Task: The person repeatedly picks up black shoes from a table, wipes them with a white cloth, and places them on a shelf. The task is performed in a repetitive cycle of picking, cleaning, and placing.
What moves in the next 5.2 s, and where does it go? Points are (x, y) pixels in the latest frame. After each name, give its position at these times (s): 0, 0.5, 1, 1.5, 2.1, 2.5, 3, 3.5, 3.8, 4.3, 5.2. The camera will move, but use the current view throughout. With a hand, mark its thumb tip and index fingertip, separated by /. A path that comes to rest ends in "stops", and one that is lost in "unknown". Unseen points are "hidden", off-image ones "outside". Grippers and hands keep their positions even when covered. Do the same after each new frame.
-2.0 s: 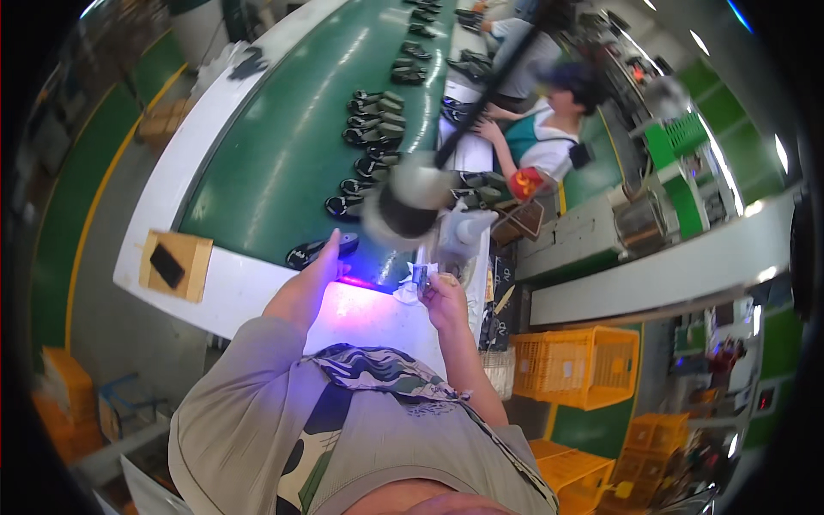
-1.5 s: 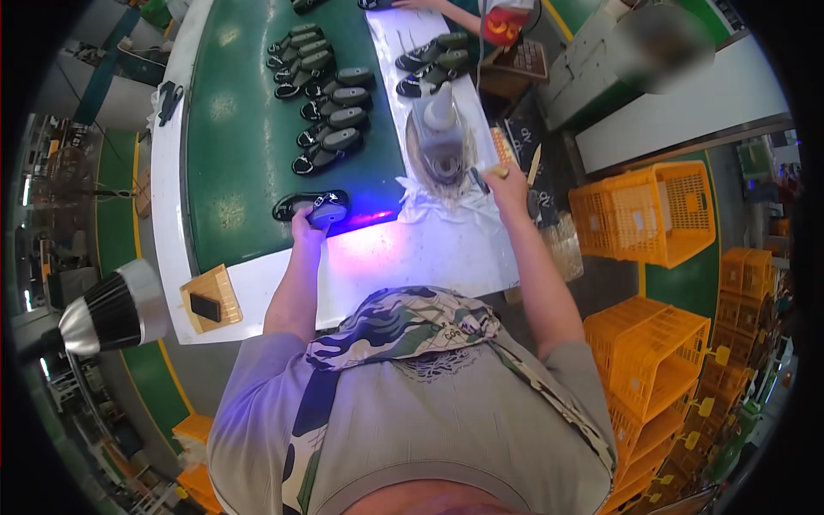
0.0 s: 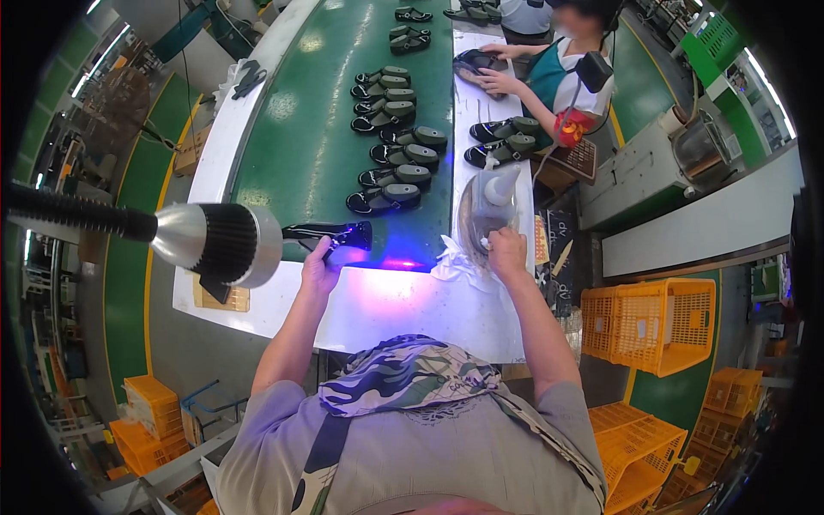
black shoe on a green last: (327, 237) (359, 261) (366, 295) (376, 292) (389, 256) (382, 276) (377, 276) (378, 281) (364, 294) (309, 320) hidden
small brush wrapped in white cloth: (489, 241) (478, 227) (400, 205) (397, 238) (418, 206) (411, 202) (403, 237) (414, 275) (420, 274) (374, 296) (295, 350)
left hand: (323, 237)/(333, 233) (374, 257)/(355, 225) (365, 274)/(358, 260) (370, 263)/(364, 245) (383, 289)/(387, 254) (382, 299)/(393, 259) (367, 269)/(386, 253) (359, 269)/(379, 259) (338, 286)/(358, 271) (304, 332)/(292, 306) unknown
right hand: (495, 245)/(494, 244) (476, 225)/(482, 219) (399, 209)/(411, 200) (401, 243)/(409, 232) (422, 214)/(433, 204) (415, 210)/(426, 201) (407, 246)/(416, 235) (421, 282)/(433, 268) (426, 281)/(436, 270) (376, 296)/(383, 285) (290, 345)/(289, 336)

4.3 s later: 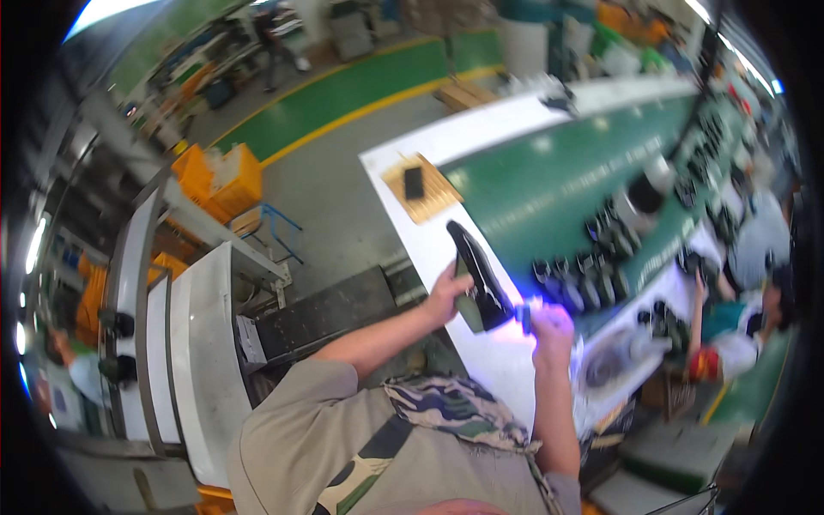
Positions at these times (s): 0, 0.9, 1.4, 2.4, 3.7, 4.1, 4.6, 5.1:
black shoe on a green last: (479, 278) (99, 228) hidden hidden hidden hidden hidden hidden
black shoe on a green last: (550, 285) (550, 285) (550, 285) (537, 287) (527, 302) (517, 321) (479, 311) (386, 271)
small brush wrapped in white cloth: (530, 313) (436, 283) (514, 297) (589, 368) (573, 284) (574, 272) (508, 289) (446, 282)
left hand: (470, 280)/(476, 258) (99, 218)/(94, 223) (168, 200)/(156, 197) (546, 289)/(547, 290) (518, 312)/(539, 290) (489, 342)/(510, 323) (466, 329)/(489, 311) (382, 279)/(401, 261)
right hand: (532, 315)/(543, 313) (439, 276)/(445, 271) (520, 295)/(523, 295) (595, 371)/(594, 373) (575, 290)/(585, 288) (577, 280)/(587, 279) (511, 297)/(526, 293) (448, 288)/(462, 282)

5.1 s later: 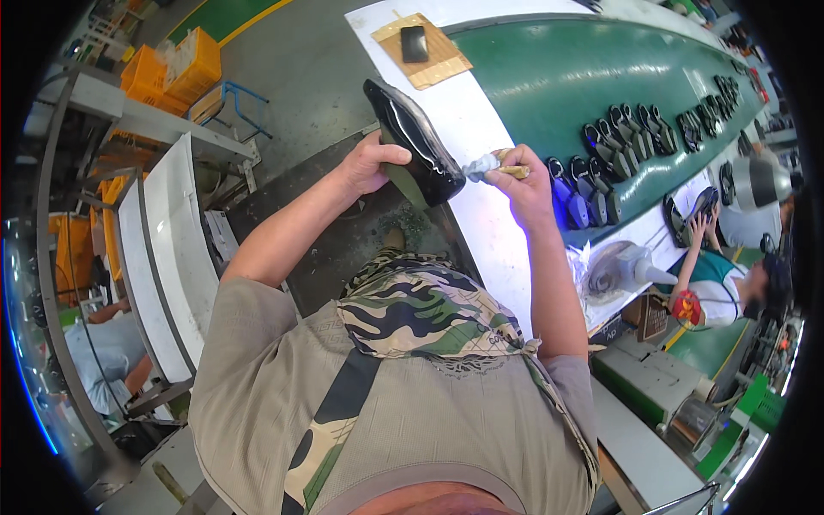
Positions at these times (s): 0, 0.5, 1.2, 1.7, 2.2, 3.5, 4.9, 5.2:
black shoe on a green last: (412, 145) (304, 147) (130, 289) (163, 332) stops
black shoe on a green last: (561, 196) (561, 196) (561, 196) (551, 194) (541, 193) (476, 188) (281, 165) (261, 174)
small brush wrapped in white cloth: (485, 167) (397, 150) (365, 153) (476, 175) (596, 294) (522, 163) (342, 142) (341, 150)
left hand: (407, 156)/(427, 134) (339, 166)/(333, 141) (138, 281)/(137, 288) (239, 214)/(237, 213) (561, 188)/(556, 201) (475, 192)/(490, 157) (270, 174)/(284, 152) (276, 185)/(268, 161)
right hand: (488, 175)/(505, 171) (399, 150)/(410, 146) (368, 151)/(377, 147) (481, 170)/(488, 175) (601, 295)/(601, 297) (528, 163)/(538, 162) (348, 145)/(360, 135) (342, 150)/(353, 142)

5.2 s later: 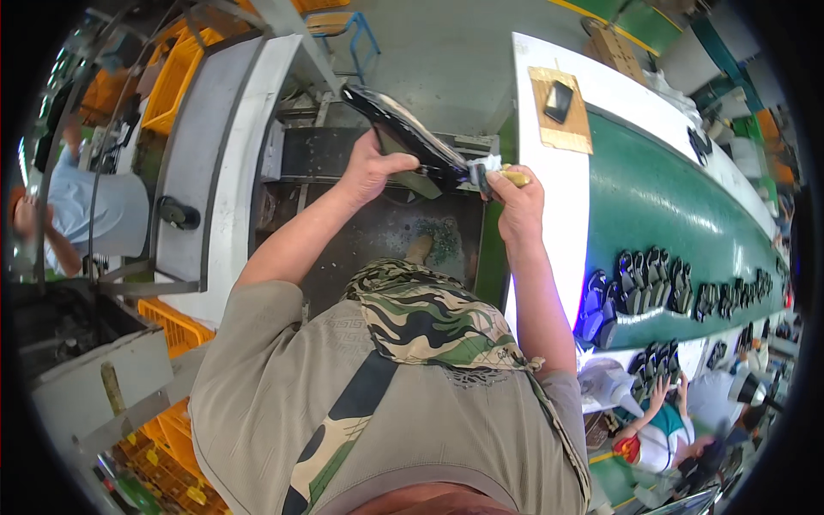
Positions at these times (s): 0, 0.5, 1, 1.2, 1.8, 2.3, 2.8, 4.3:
black shoe on a green last: (404, 139) (223, 106) hidden hidden hidden hidden hidden hidden
black shoe on a green last: (592, 306) (592, 306) (592, 306) (592, 306) (576, 302) (580, 302) (609, 271) (634, 290)
black shoe on a green last: (609, 313) (609, 313) (609, 313) (609, 313) (609, 313) (609, 313) (629, 292) (620, 276)
small brush wrapped in white cloth: (489, 173) (512, 182) (564, 314) (572, 366) (563, 407) (568, 407) (573, 406) (609, 380)
left hand: (415, 160)/(414, 131) (249, 101)/(244, 98) (451, 162)/(454, 160) (582, 301)/(565, 305) (586, 307)/(562, 304) (591, 307)/(570, 315) (618, 279)/(607, 278) (624, 304)/(645, 294)
right hand: (492, 174)/(503, 174) (520, 181)/(525, 182) (570, 319)/(570, 321) (574, 372)/(573, 374) (566, 410)/(564, 412) (570, 410)/(567, 413) (573, 407)/(572, 411) (611, 383)/(609, 387)

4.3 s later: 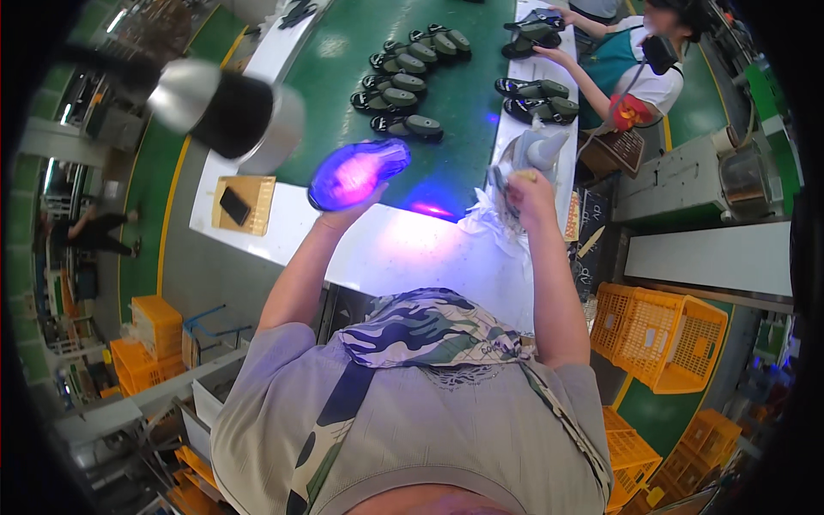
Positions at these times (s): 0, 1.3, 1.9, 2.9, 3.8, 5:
black shoe on a green last: (359, 175) (374, 200) (364, 221) (286, 281) (173, 443) hidden
black shoe on a green last: (407, 126) (407, 126) (407, 126) (407, 126) (407, 126) (390, 158)
small brush wrapped in white cloth: (503, 180) (399, 138) (381, 165) (333, 249) (262, 289) (514, 200)
left hand: (383, 182)/(371, 152) (374, 233)/(376, 192) (366, 239)/(374, 200) (270, 280)/(287, 254) (175, 429)/(180, 434) (389, 158)/(394, 155)
right hand: (507, 178)/(514, 178) (405, 146)/(416, 132) (393, 171)/(406, 159) (338, 251)/(347, 235) (260, 286)/(261, 278) (520, 197)/(526, 197)

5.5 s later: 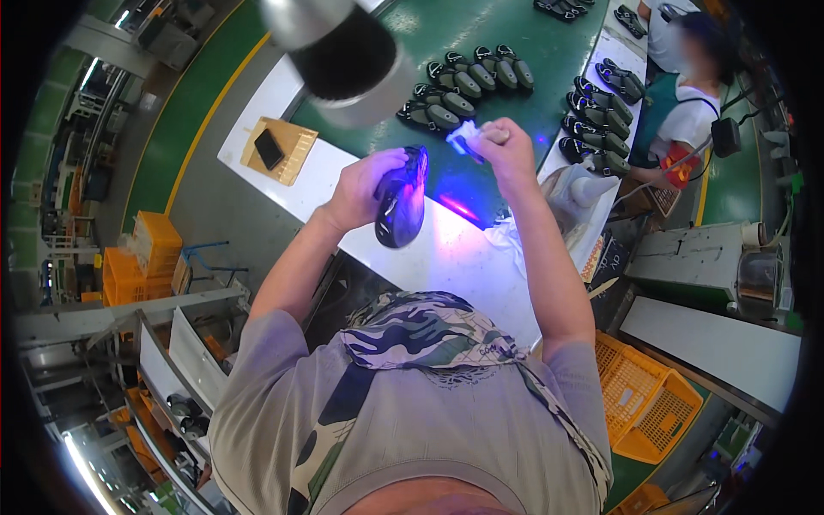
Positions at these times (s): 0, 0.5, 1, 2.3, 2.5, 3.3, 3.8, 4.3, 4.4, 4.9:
black shoe on a green last: (402, 197) (351, 238) (387, 198) (314, 228) (284, 245) (119, 322) hidden hidden hidden hidden
black shoe on a green last: (427, 117) (427, 117) (427, 117) (427, 117) (427, 117) (427, 117) (427, 117) (427, 117) (427, 117) (405, 141)
small brush wrapped in white cloth: (467, 136) (388, 156) (414, 159) (387, 210) (363, 223) (293, 233) (352, 219) (490, 210) (521, 225) (530, 257)
left hand: (401, 194)/(401, 162) (351, 214)/(350, 192) (382, 216)/(384, 176) (304, 221)/(318, 202) (286, 243)/(292, 221) (118, 320)/(115, 322) (141, 353)/(137, 356) (376, 163)/(376, 178) (406, 145)/(400, 162) (426, 141)/(424, 148)
right hand: (472, 141)/(485, 137) (392, 163)/(405, 154) (418, 165)/(430, 152) (393, 216)/(406, 205) (367, 223)/(380, 212) (292, 226)/(295, 220) (352, 215)/(357, 213) (497, 210)/(500, 213) (528, 225)/(530, 229) (540, 256)/(541, 259)

